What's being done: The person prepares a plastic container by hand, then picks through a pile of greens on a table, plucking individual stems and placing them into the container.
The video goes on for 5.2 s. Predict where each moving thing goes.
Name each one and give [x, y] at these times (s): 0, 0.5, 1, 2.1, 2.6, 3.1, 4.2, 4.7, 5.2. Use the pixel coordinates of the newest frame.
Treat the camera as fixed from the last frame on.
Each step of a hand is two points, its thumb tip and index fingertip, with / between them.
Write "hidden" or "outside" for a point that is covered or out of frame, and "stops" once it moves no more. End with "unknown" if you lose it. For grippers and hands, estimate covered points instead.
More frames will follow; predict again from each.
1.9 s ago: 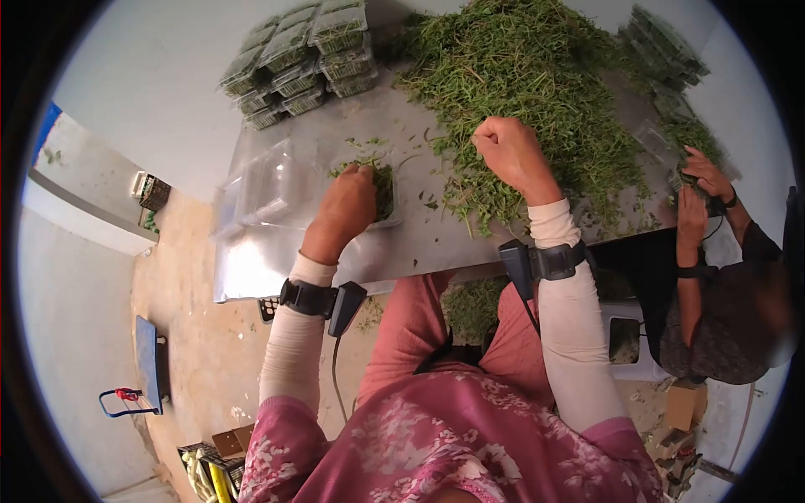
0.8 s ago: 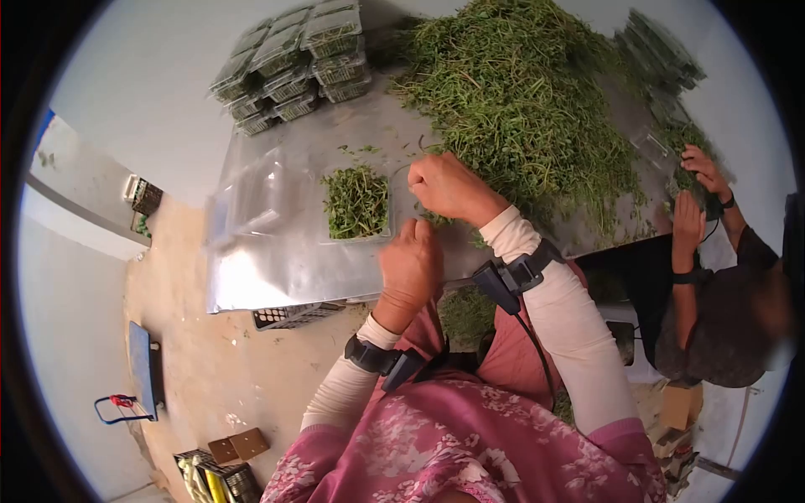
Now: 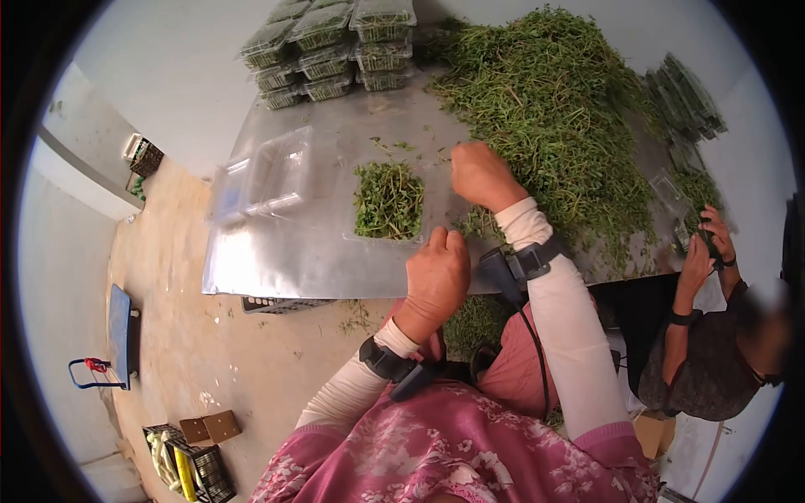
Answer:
left hand: [459, 250]/[455, 248] [460, 254]/[455, 249] [428, 247]/[428, 247] [387, 205]/[385, 203] [398, 188]/[397, 188] [395, 190]/[397, 187] [487, 231]/[487, 230] [482, 219]/[481, 216] [532, 224]/[521, 206]
right hand: [461, 169]/[462, 167] [429, 167]/[431, 165] [424, 166]/[424, 150] [440, 147]/[436, 145] [513, 112]/[512, 107] [576, 199]/[574, 199] [566, 261]/[565, 261] [573, 242]/[573, 243] [573, 246]/[579, 245]

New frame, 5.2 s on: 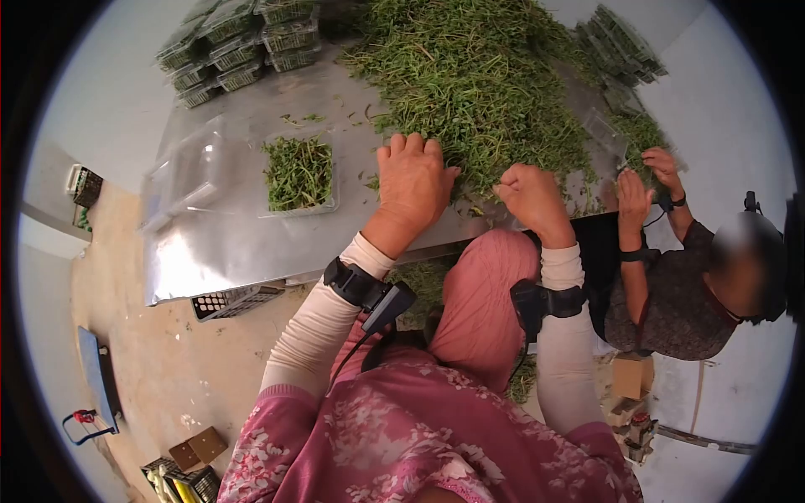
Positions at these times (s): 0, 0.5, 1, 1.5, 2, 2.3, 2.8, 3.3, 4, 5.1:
small bunch of green stems: hidden hidden hidden hidden hidden hidden [424, 150] [325, 98] [314, 153] hidden
left hand: [448, 171]/[434, 154] [445, 168]/[434, 153] [435, 157]/[430, 153] [438, 166]/[429, 163] [397, 156]/[400, 158] [410, 154]/[398, 165] [429, 147]/[419, 146] [306, 108]/[299, 116] [319, 178]/[311, 174] [320, 180]/[316, 178]
right hand: [500, 189]/[506, 188] [494, 176]/[507, 180] [469, 161]/[471, 173] [468, 172]/[461, 178] [456, 146]/[450, 147] [473, 132]/[463, 132] [477, 125]/[468, 128] [471, 130]/[462, 130] [460, 133]/[454, 136] [335, 139]/[337, 140]

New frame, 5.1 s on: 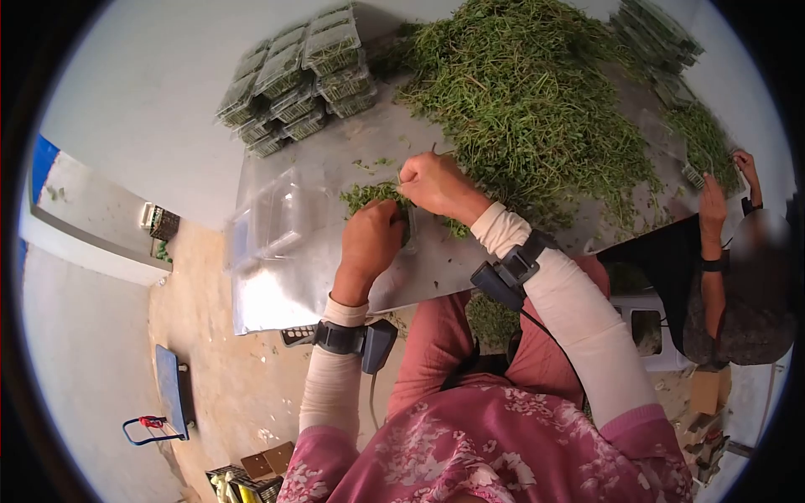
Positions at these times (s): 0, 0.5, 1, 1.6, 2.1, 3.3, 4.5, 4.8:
leafy green sprig: hidden hidden hidden hidden hidden hidden [436, 168] [379, 202]
left hand: [397, 223]/[393, 221] [375, 229]/[377, 225] [384, 238]/[386, 234] [396, 218]/[399, 211] [394, 224]/[397, 213] [384, 222]/[386, 197] [354, 223]/[355, 206] [327, 238]/[323, 226]
right hand: [405, 184]/[407, 185] [398, 178]/[402, 179] [388, 170]/[389, 171] [412, 185]/[415, 179] [404, 183]/[406, 184] [422, 149]/[425, 146] [448, 170]/[452, 167] [389, 191]/[392, 177]

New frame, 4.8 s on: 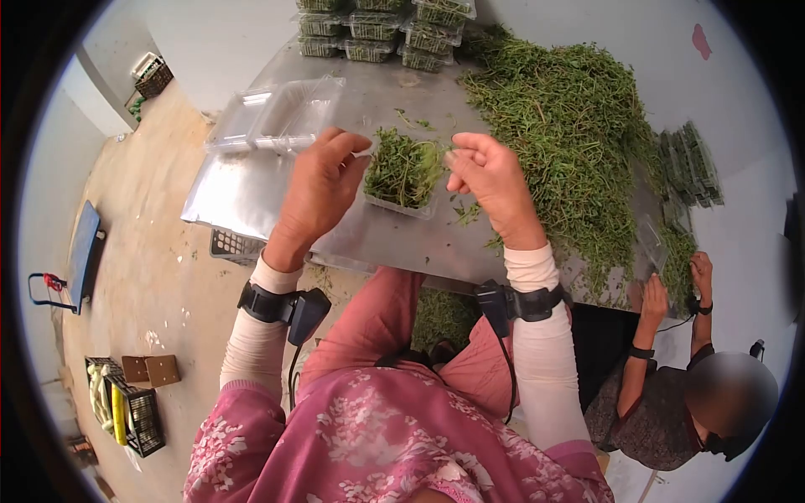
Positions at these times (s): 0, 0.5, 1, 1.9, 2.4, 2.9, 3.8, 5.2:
leafy green sprig: hidden hidden hidden [505, 189] [520, 198] [511, 190] [477, 146] [456, 167]
left hand: [363, 161]/[366, 147] [409, 194]/[415, 181] [409, 193]/[412, 181] [496, 214]/[493, 173] [515, 202]/[506, 211] [516, 201]/[521, 202] [472, 146]/[479, 149] [457, 166]/[460, 167]
right hand: [454, 154]/[455, 144] [522, 202]/[526, 207] [514, 218]/[526, 221] [520, 196]/[520, 200] [534, 178]/[530, 183] [516, 183]/[513, 185] [502, 204]/[495, 206] [506, 188]/[502, 184]

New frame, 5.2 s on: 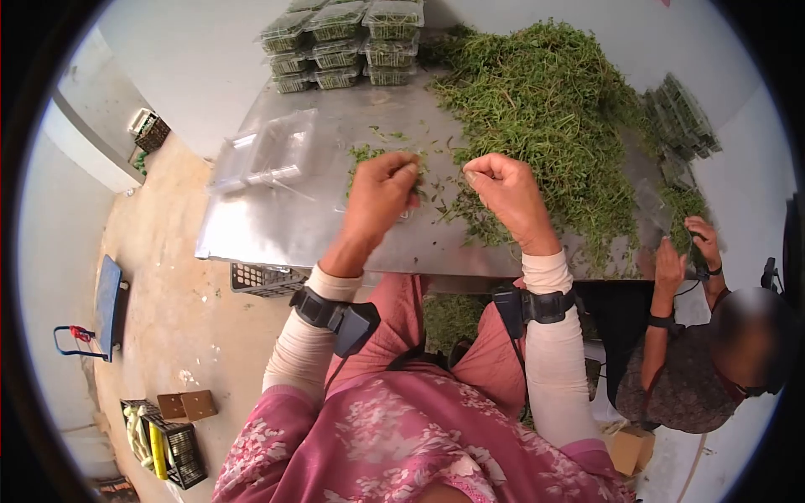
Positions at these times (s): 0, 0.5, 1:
left hand: [417, 166]/[423, 166] [379, 170]/[378, 152] [396, 178]/[402, 178]

